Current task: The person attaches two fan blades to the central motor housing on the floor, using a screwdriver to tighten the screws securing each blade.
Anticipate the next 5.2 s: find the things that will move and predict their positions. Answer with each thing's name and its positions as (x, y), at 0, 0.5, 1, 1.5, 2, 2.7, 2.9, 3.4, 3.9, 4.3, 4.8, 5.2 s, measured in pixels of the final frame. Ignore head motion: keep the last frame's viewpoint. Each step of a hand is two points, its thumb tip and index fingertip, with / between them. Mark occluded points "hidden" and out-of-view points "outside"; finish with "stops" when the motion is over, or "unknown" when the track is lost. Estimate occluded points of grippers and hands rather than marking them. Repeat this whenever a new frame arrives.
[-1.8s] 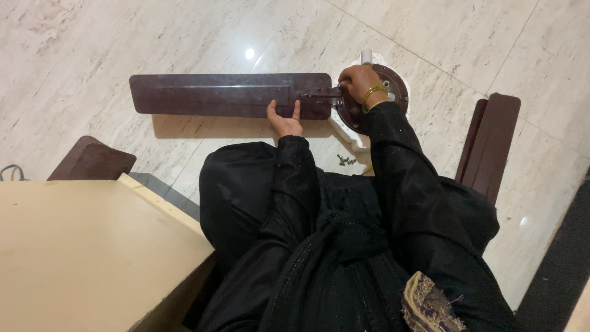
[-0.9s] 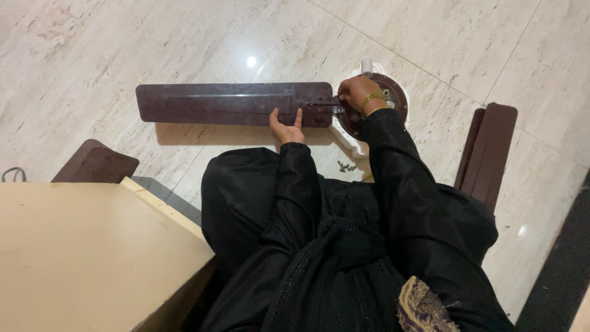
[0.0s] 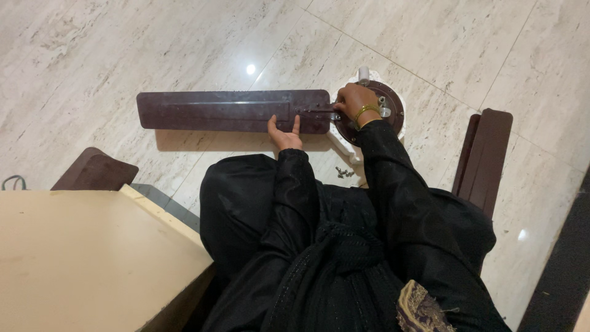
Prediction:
right hand: (335, 107)/(341, 103) (335, 107)/(341, 102) (335, 106)/(339, 103) (337, 107)/(336, 104) (336, 107)/(339, 104) (334, 107)/(340, 104) (335, 108)/(335, 101) (332, 107)/(335, 95) (332, 104)/(340, 97) (331, 105)/(336, 91) (331, 104)/(339, 96) (334, 107)/(335, 100)

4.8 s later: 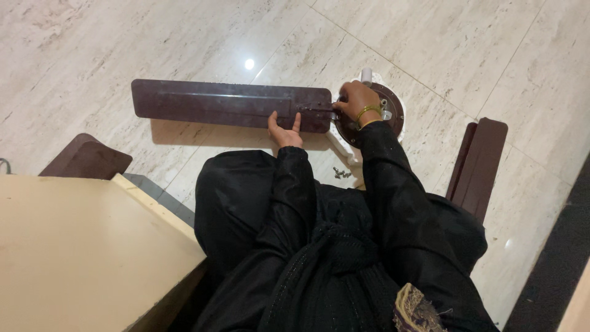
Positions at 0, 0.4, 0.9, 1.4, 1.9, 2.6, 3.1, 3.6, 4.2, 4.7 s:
right hand: (335, 104)/(343, 96) (338, 107)/(339, 100) (335, 108)/(340, 100) (338, 106)/(347, 103) (339, 105)/(347, 102) (350, 105)/(344, 97) (345, 101)/(346, 98) (346, 104)/(345, 99) stops

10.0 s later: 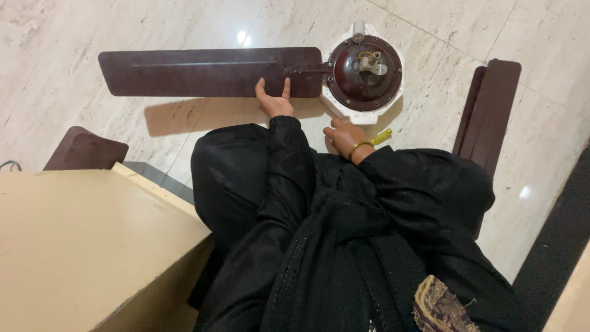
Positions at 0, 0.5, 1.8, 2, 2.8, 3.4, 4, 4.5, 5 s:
right hand: (335, 142)/(331, 136) (336, 137)/(335, 138) (335, 75)/(335, 76) (335, 74)/(334, 75) (332, 76)/(334, 72) (332, 80)/(330, 77) (325, 82)/(328, 77) stops

